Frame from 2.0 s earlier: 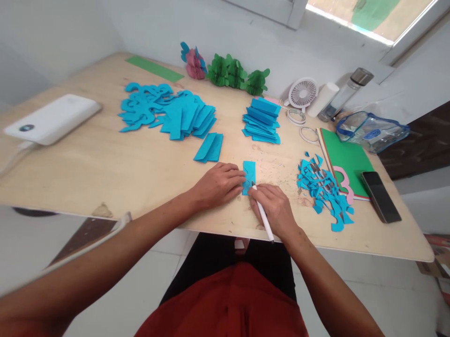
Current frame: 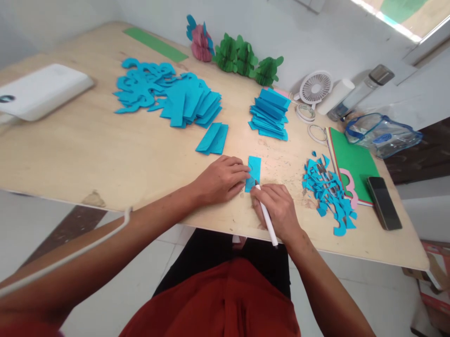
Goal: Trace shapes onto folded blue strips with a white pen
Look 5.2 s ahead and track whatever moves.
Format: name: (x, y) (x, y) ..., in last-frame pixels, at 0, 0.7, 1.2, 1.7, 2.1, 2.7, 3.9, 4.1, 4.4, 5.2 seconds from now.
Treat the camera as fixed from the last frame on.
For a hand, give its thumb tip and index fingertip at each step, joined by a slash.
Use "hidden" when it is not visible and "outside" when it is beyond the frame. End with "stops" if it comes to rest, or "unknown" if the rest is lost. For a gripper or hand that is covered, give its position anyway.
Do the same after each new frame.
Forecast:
white pen: (267, 216) (267, 218) (266, 218) (266, 218) (265, 218) (266, 219) (266, 220) (266, 219) (271, 216) (283, 202)
right hand: (257, 199)/(248, 193) (257, 200)/(247, 195) (256, 201)/(245, 197) (256, 201)/(245, 196) (256, 202)/(247, 198) (256, 203)/(247, 198) (255, 203)/(247, 199) (256, 203)/(247, 199) (258, 201)/(250, 197) (259, 194)/(258, 196)

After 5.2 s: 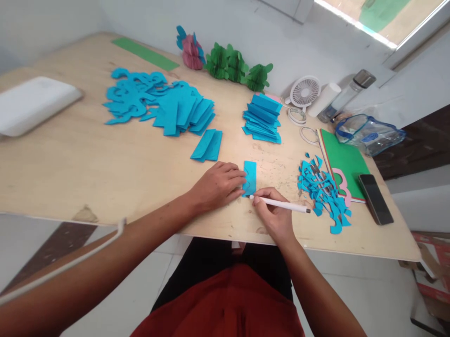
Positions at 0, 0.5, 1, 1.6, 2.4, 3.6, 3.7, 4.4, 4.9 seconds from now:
white pen: (280, 204) (274, 205) (272, 205) (271, 206) (272, 207) (278, 206) (278, 206) (274, 208) (271, 208)
right hand: (256, 198)/(255, 200) (251, 200)/(251, 202) (251, 201)/(249, 202) (251, 201)/(249, 202) (252, 200)/(250, 202) (257, 199)/(255, 201) (257, 199)/(256, 201) (259, 196)/(251, 191) (258, 197)/(251, 191)

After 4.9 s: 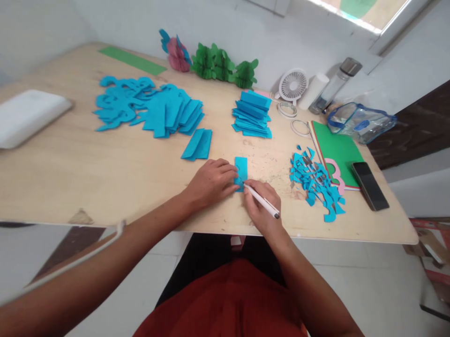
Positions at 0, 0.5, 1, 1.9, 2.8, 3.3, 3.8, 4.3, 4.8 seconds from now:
white pen: (262, 200) (271, 196) (267, 196) (268, 196) (269, 196) (269, 196) (268, 196) (267, 196) (274, 193)
right hand: (247, 190)/(241, 185) (250, 192)/(248, 193) (247, 192)/(246, 194) (249, 192)/(247, 193) (252, 191)/(249, 192) (252, 191)/(250, 192) (253, 190)/(250, 191) (253, 188)/(249, 189) (255, 184)/(252, 185)

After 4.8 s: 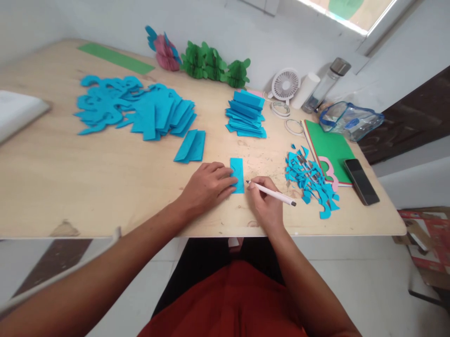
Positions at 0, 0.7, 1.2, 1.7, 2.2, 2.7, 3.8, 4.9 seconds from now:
white pen: (271, 193) (259, 201) (274, 184) (271, 183) (269, 184) (269, 184) (268, 184) (265, 183)
right hand: (252, 185)/(249, 186) (248, 188)/(241, 181) (253, 183)/(249, 182) (251, 185)/(250, 187) (250, 185)/(249, 189) (250, 184)/(249, 188) (249, 181)/(248, 184) (246, 180)/(244, 181)

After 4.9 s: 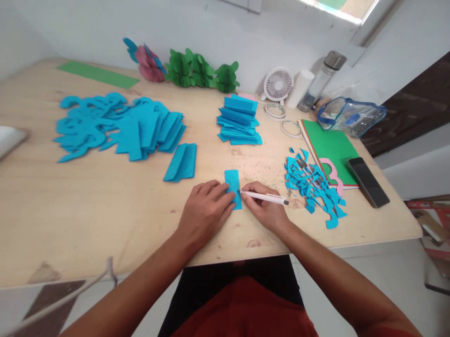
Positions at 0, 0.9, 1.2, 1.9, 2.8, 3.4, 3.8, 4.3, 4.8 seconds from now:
left hand: (232, 202)/(234, 201) (232, 202)/(234, 201) (232, 201)/(234, 201) (232, 201)/(234, 199) (232, 202)/(234, 195) (233, 201)/(234, 194) (231, 202)/(234, 193) stops

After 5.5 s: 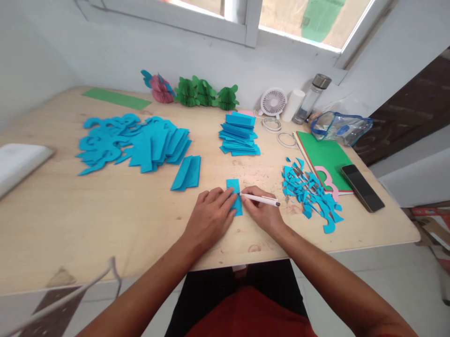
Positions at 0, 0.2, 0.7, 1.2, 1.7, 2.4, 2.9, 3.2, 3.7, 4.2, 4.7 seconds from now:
white pen: (259, 198) (259, 198) (260, 198) (259, 199) (259, 198) (257, 196) (257, 194) (256, 192) (254, 190) stops
right hand: (243, 196)/(240, 198) (243, 196)/(239, 198) (243, 197)/(240, 199) (243, 197)/(239, 198) (243, 195)/(240, 197) (243, 194)/(239, 196) (243, 193)/(239, 194) (241, 192)/(238, 193) (240, 190)/(237, 191) stops

